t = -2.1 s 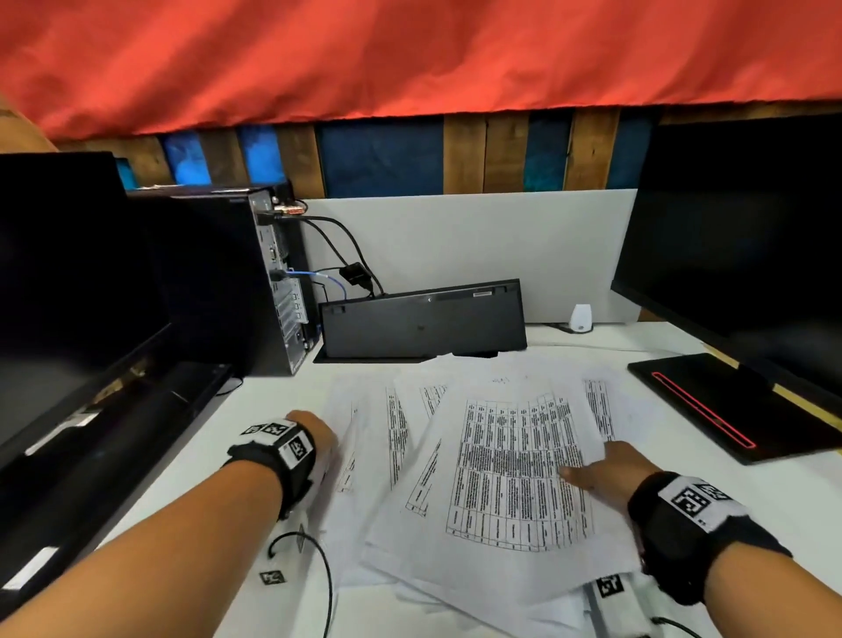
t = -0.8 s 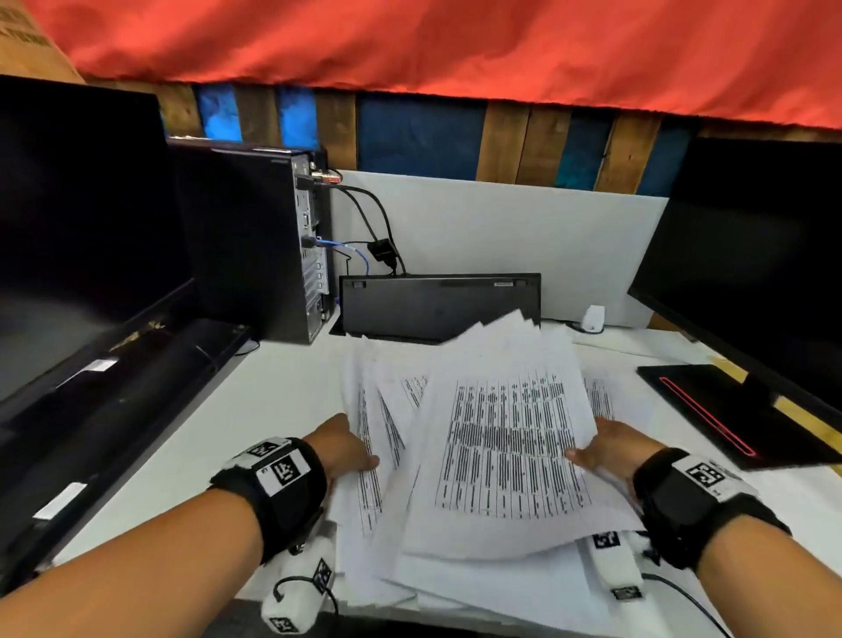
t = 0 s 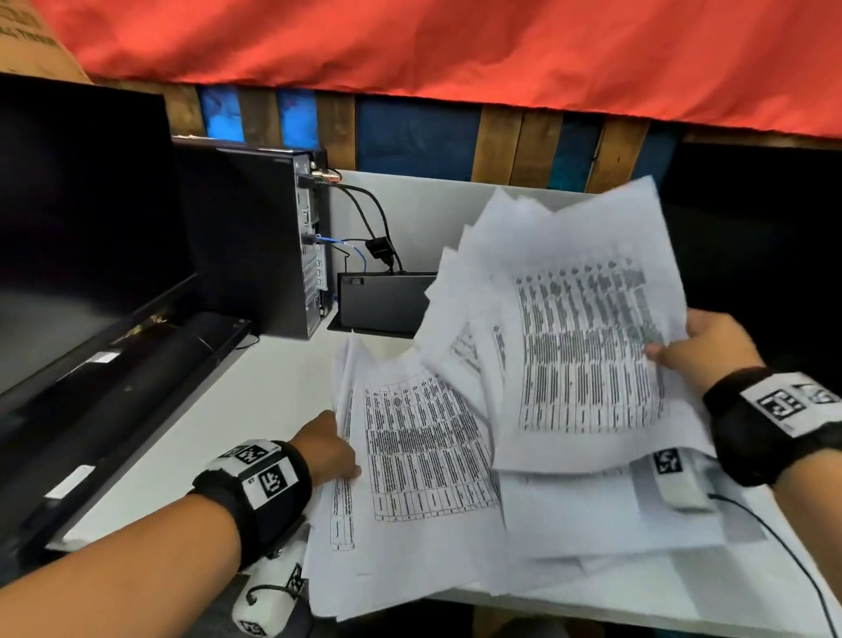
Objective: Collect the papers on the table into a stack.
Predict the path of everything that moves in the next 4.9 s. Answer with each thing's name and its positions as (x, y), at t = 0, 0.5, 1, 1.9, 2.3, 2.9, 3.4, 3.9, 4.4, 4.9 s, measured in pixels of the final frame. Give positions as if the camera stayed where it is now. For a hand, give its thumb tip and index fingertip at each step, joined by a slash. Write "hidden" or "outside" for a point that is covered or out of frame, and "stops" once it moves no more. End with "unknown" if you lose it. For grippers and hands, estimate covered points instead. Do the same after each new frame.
stack of printed papers: (513, 414) (502, 402) (426, 497) (414, 486) (413, 487) (440, 506) (432, 485) (422, 497) stops
left hand: (357, 465)/(333, 430) (352, 505)/(321, 469) (317, 461)/(309, 486) (355, 473)/(303, 458) (353, 478)/(309, 460) (318, 453)/(311, 429) (366, 467)/(340, 456) (357, 461)/(317, 453) (384, 474)/(324, 455) (344, 442)/(318, 457)
right hand: (646, 350)/(646, 329) (619, 300)/(623, 281) (503, 472)/(515, 443) (562, 456)/(601, 453) (650, 333)/(651, 324) (516, 469)/(530, 458) (526, 436)/(532, 437) (559, 432)/(604, 431) (573, 447)/(609, 433) (539, 350)/(558, 325)

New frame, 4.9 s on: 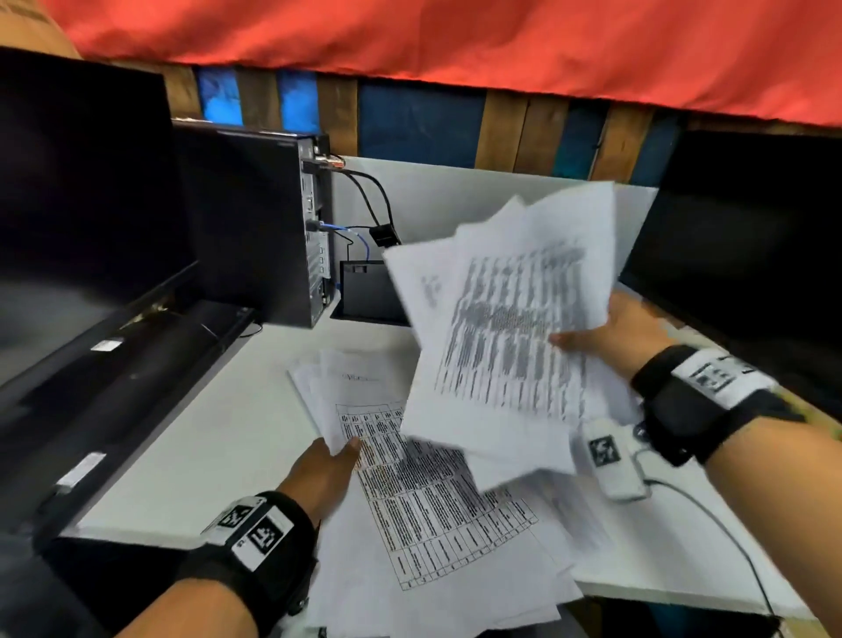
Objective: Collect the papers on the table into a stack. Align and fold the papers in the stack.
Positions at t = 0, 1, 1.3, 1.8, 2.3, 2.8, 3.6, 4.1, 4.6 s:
stack of printed papers: (434, 487) (446, 423) (526, 245) (488, 309) (459, 405) (445, 459) (439, 451) (498, 265) (499, 325)
left hand: (355, 428)/(328, 444) (402, 418)/(385, 345) (433, 301)/(426, 227) (419, 320)/(411, 292) (390, 371)/(385, 371) (372, 442)/(369, 454) (412, 453)/(382, 404) (440, 285)/(401, 219) (461, 291)/(421, 235)
right hand: (551, 336)/(569, 311) (521, 434)/(556, 399) (579, 327)/(576, 286) (582, 335)/(583, 305) (569, 384)/(577, 388) (619, 321)/(620, 329) (494, 427)/(517, 423) (553, 316)/(563, 285) (586, 311)/(598, 282)

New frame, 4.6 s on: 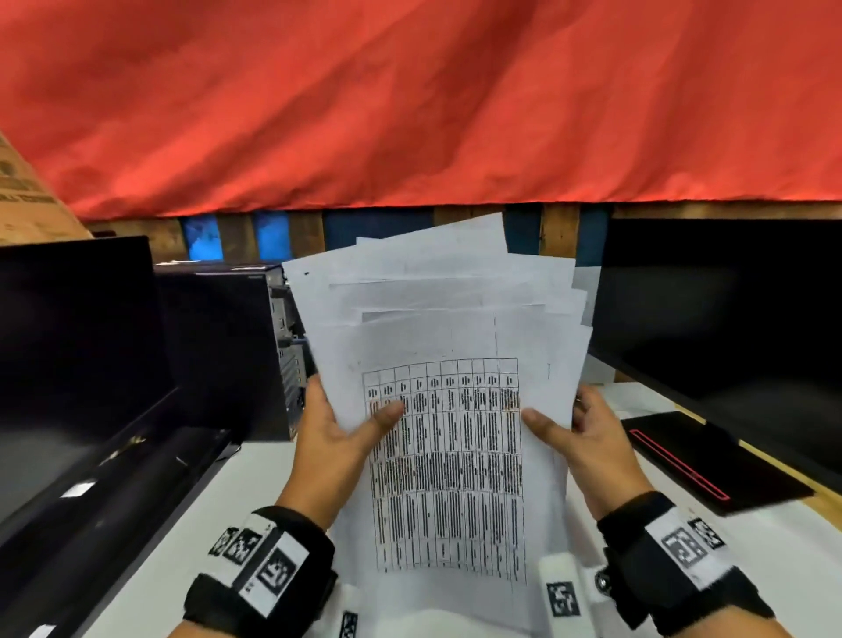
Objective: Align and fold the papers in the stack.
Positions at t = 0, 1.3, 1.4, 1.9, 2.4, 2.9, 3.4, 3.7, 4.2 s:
stack of printed papers: (445, 434) (469, 429) (467, 426) (466, 435) (461, 435) (466, 442) (440, 390) (447, 362) (437, 436)
left hand: (401, 408)/(362, 358) (404, 286)/(411, 280) (395, 286)/(399, 308) (376, 283)/(382, 307) (375, 289)/(374, 308) (418, 389)/(367, 332) (386, 415)/(385, 391) (403, 503)/(401, 454) (370, 428)/(359, 399)
right hand: (522, 411)/(537, 376) (507, 320)/(568, 266) (497, 329)/(541, 264) (496, 336)/(569, 295) (498, 343)/(524, 286) (523, 379)/(587, 315) (501, 502)/(493, 463) (508, 461)/(510, 442) (493, 446)/(502, 414)

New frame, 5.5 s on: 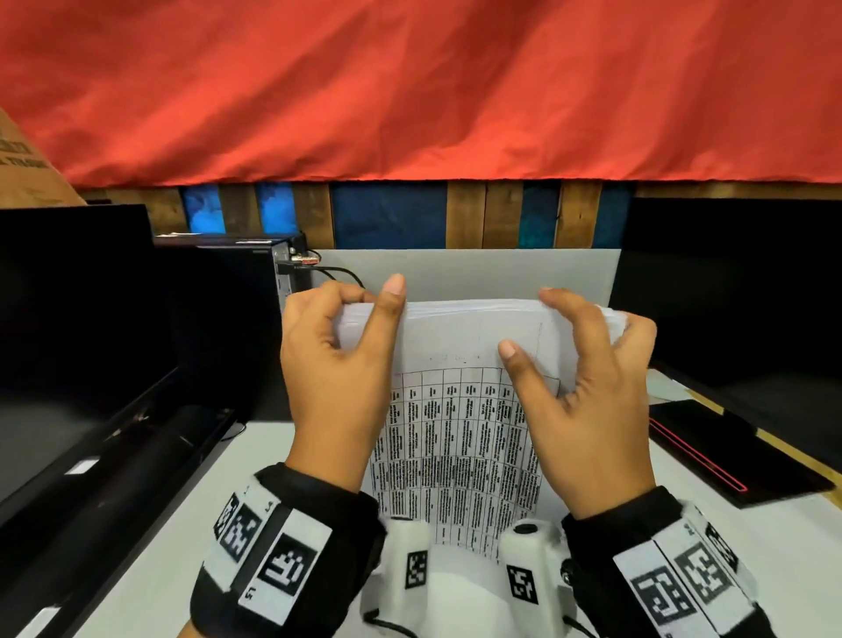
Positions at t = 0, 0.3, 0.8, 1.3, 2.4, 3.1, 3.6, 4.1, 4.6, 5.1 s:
stack of printed papers: (458, 434) (459, 435) (465, 428) (461, 425) (463, 427) (456, 373) (428, 354) (459, 456) (458, 451) (464, 450)
left hand: (393, 284)/(386, 305) (384, 269)/(351, 277) (380, 271)/(363, 285) (366, 273)/(363, 296) (440, 411)/(407, 365) (387, 427)/(375, 389) (408, 502)/(400, 465) (410, 492)/(388, 448) (390, 460)/(363, 426) (412, 410)/(339, 332)
right hand: (507, 347)/(539, 294) (506, 341)/(525, 296) (515, 330)/(535, 287) (519, 341)/(563, 294) (509, 396)/(528, 361) (507, 488)/(508, 453) (519, 493)/(513, 475) (510, 499)/(519, 463) (530, 482)/(531, 455) (530, 435)/(598, 363)

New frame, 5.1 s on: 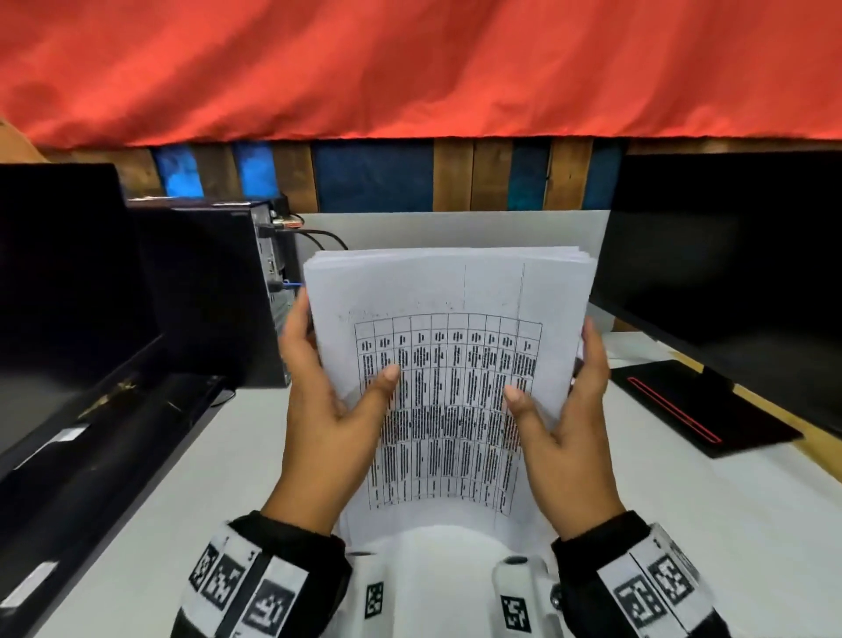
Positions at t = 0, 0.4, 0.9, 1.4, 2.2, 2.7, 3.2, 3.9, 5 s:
stack of printed papers: (445, 401) (445, 397) (444, 398) (448, 395) (457, 377) (454, 348) (440, 381) (440, 335) (431, 311)
left hand: (393, 364)/(316, 287) (377, 275)/(370, 254) (365, 279)/(320, 245) (400, 326)/(350, 293) (377, 402)/(364, 367) (367, 405)/(361, 369) (379, 450)/(364, 420) (382, 286)/(385, 238) (391, 309)/(376, 279)
right hand: (510, 387)/(578, 315) (513, 295)/(533, 251) (515, 304)/(560, 244) (537, 327)/(545, 307) (516, 398)/(539, 361) (512, 405)/(529, 378) (500, 445)/(516, 420) (500, 294)/(500, 235) (473, 297)/(496, 268)

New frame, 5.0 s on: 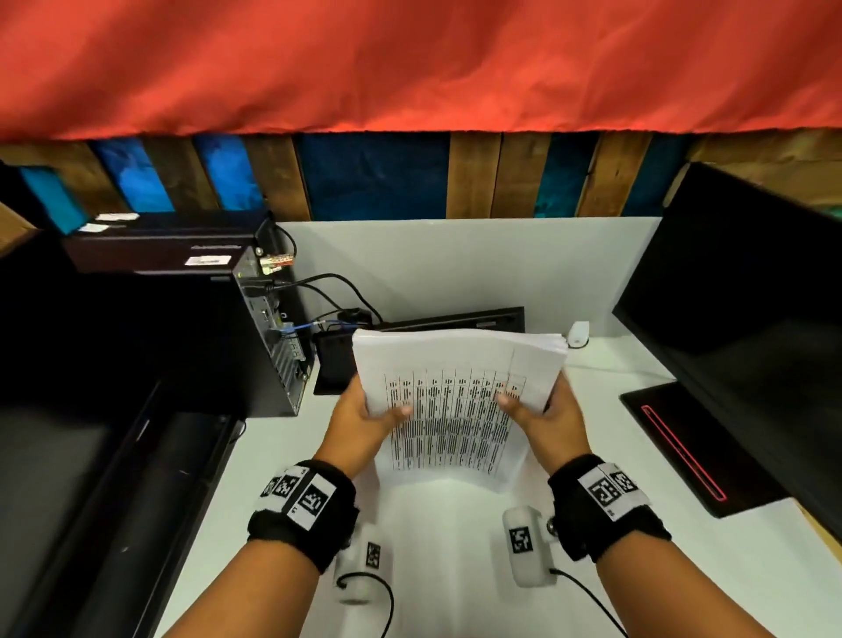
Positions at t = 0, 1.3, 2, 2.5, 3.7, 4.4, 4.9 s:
stack of printed papers: (451, 412) (446, 400) (451, 404) (446, 389) (441, 398) (445, 408) (446, 406)
left hand: (407, 407)/(388, 361) (396, 350)/(395, 331) (402, 398)/(390, 355) (401, 391)/(386, 361) (405, 347)/(380, 318) (392, 409)/(387, 375) (395, 421)/(388, 392)
right hand: (498, 398)/(525, 354) (501, 374)/(508, 348) (510, 365)/(521, 331) (485, 380)/(495, 358) (484, 366)/(511, 320) (474, 428)/(485, 401) (478, 435)/(488, 409)

